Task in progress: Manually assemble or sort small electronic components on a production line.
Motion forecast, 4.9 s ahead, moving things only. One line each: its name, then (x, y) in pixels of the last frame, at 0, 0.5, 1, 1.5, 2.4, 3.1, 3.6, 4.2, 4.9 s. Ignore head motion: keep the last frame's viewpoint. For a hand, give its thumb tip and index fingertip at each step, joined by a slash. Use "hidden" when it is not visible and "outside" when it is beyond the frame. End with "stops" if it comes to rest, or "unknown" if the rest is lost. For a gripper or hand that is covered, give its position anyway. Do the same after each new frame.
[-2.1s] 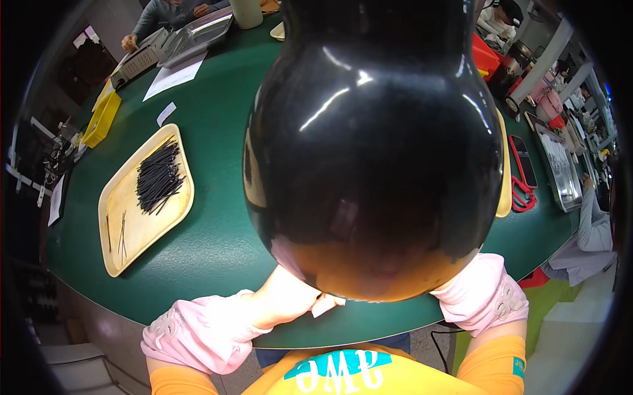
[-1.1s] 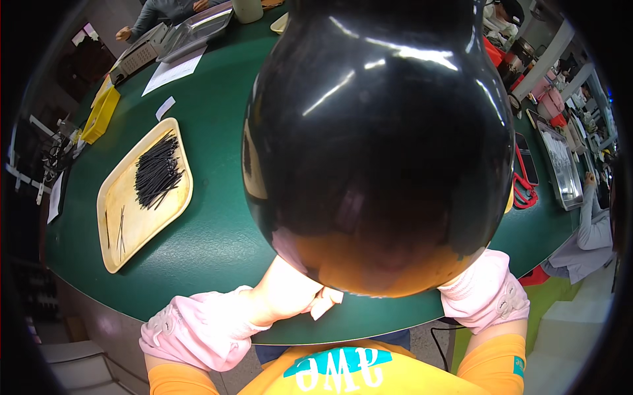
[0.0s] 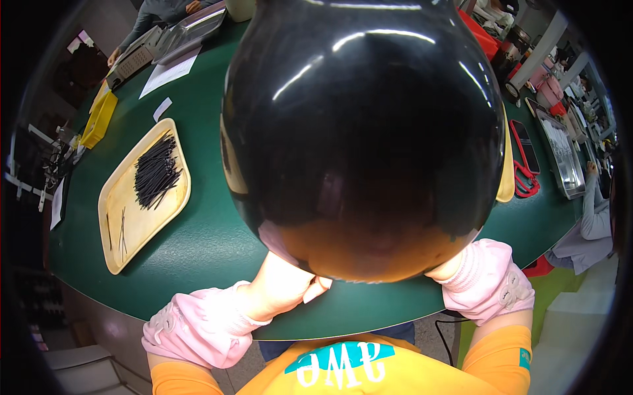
bundle of thin black wires: hidden (316, 281) (315, 283) (313, 286) (316, 287) (303, 248) (317, 243) (345, 241) (341, 242)
left hand: (333, 242)/(345, 253) (338, 260)/(340, 266) (336, 250)/(349, 256) (342, 260)/(347, 261) (339, 259)/(344, 267) (337, 247)/(348, 253) (345, 241)/(348, 254) (364, 244)/(362, 253) (361, 244)/(360, 253)
right hand: (367, 236)/(362, 218) (376, 234)/(364, 224) (368, 231)/(363, 220) (354, 240)/(340, 222) (358, 243)/(343, 226) (387, 182)/(363, 197) (342, 216)/(332, 211) (364, 210)/(363, 220) (361, 211)/(357, 222)

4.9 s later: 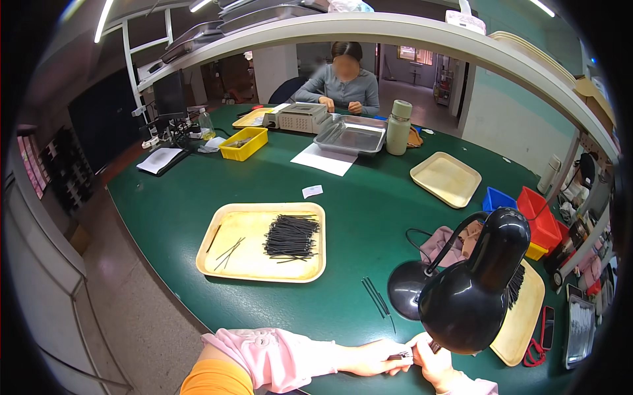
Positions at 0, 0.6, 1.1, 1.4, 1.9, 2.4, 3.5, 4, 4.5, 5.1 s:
bundle of thin black wires: (397, 356) (384, 345) hidden hidden hidden hidden hidden hidden hidden hidden
left hand: (409, 362)/(403, 368) (398, 355)/(394, 362) (406, 357)/(397, 366) (406, 355)/(399, 364) (409, 352)/(401, 366) (410, 355)/(402, 366) (409, 358)/(400, 371) (390, 379)/(381, 382) (409, 350)/(397, 364) (391, 366)/(395, 359)
right hand: (419, 343)/(411, 349) (418, 342)/(411, 348) (427, 340)/(420, 343) (433, 350)/(428, 350) (433, 356)/(430, 352) (432, 358)/(431, 351) (430, 360)/(433, 346) (426, 360)/(431, 344) (425, 365)/(431, 345) (423, 360)/(431, 336)

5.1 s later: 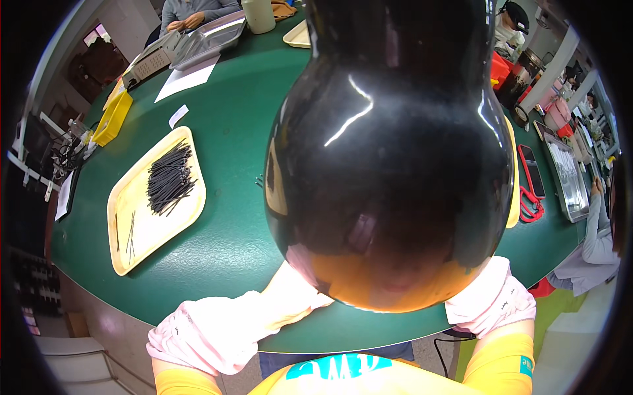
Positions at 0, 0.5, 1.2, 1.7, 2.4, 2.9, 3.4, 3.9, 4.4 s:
bundle of thin black wires: hidden (305, 265) hidden hidden (304, 277) (315, 287) (314, 293) (323, 306) (318, 314)
left hand: (343, 280)/(345, 268) (342, 276)/(339, 277) (343, 282)/(348, 272) (345, 278)/(348, 286) (341, 267)/(345, 299) (336, 273)/(353, 291) (333, 272)/(349, 293) (339, 276)/(357, 290) (340, 279)/(359, 290)
right hand: (377, 266)/(372, 228) (365, 266)/(360, 222) (361, 268)/(357, 217) (366, 269)/(362, 209) (376, 249)/(363, 185) (372, 258)/(366, 179) (365, 260)/(362, 188) (366, 258)/(361, 196) (369, 254)/(363, 202)

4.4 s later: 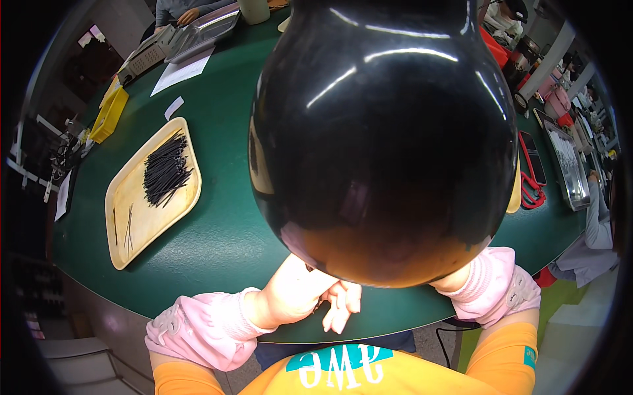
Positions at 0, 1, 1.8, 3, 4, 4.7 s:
bundle of thin black wires: (319, 296) (316, 270) (308, 265) (324, 285) stops
left hand: (342, 261)/(361, 272) (347, 261)/(357, 277) (342, 259)/(354, 268) (346, 263)/(352, 266) (347, 262)/(356, 270) (352, 274)/(349, 279)
right hand: (370, 233)/(364, 182) (372, 227)/(360, 204) (369, 229)/(356, 204) (371, 235)/(359, 211) (369, 244)/(356, 211) (372, 231)/(366, 178)

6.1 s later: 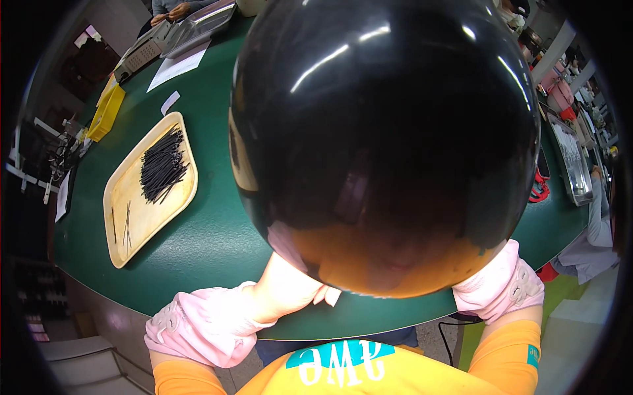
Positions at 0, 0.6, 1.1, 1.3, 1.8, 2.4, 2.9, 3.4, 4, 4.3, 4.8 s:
bundle of thin black wires: hidden hidden hidden hidden (325, 293) hidden hidden hidden (333, 296) (339, 290) (342, 300)
left hand: (348, 258)/(354, 255) (348, 266)/(351, 255) (345, 263)/(347, 258) (342, 256)/(346, 261) (353, 257)/(356, 258) (345, 259)/(347, 255) (346, 264)/(340, 235) (330, 255)/(335, 253) (358, 267)/(358, 258) (360, 260)/(363, 253) (357, 273)/(362, 262)
right hand: (361, 254)/(356, 174) (359, 246)/(357, 172) (386, 232)/(372, 173) (366, 222)/(368, 158) (365, 247)/(355, 197) (364, 238)/(360, 185) (365, 234)/(365, 179) (366, 226)/(359, 198) (366, 239)/(350, 207) (373, 209)/(363, 191) (367, 252)/(344, 230)

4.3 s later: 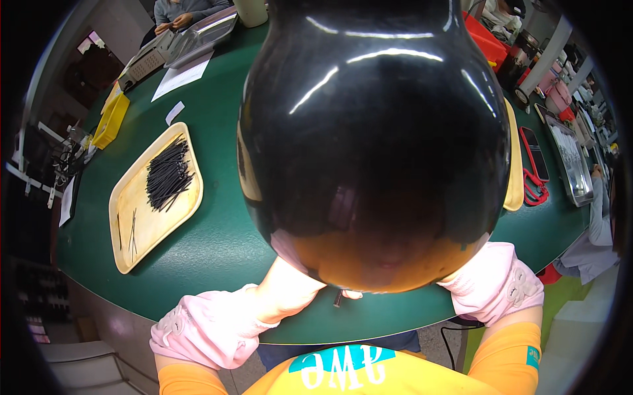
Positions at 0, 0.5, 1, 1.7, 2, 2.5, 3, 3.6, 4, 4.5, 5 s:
bundle of thin black wires: (338, 297) (341, 307) (341, 305) (345, 276) (347, 263) (350, 270) (353, 269) (352, 266) (351, 268) (341, 267) (344, 266)
left hand: (359, 267)/(361, 261) (357, 281)/(361, 270) (359, 284)/(363, 264) (351, 262)/(360, 241) (364, 257)/(376, 263) (342, 256)/(359, 256) (351, 257)/(361, 269) (355, 257)/(359, 274) (349, 256)/(357, 273) (361, 266)/(380, 262) (356, 259)/(376, 257)
right hand: (371, 217)/(362, 200) (365, 260)/(342, 239) (355, 256)/(339, 232) (343, 253)/(332, 251) (336, 292)/(328, 308) (342, 282)/(323, 307) (344, 287)/(323, 312) (343, 290)/(327, 308) (342, 286)/(326, 310) (337, 297)/(321, 315) (337, 296)/(323, 312)

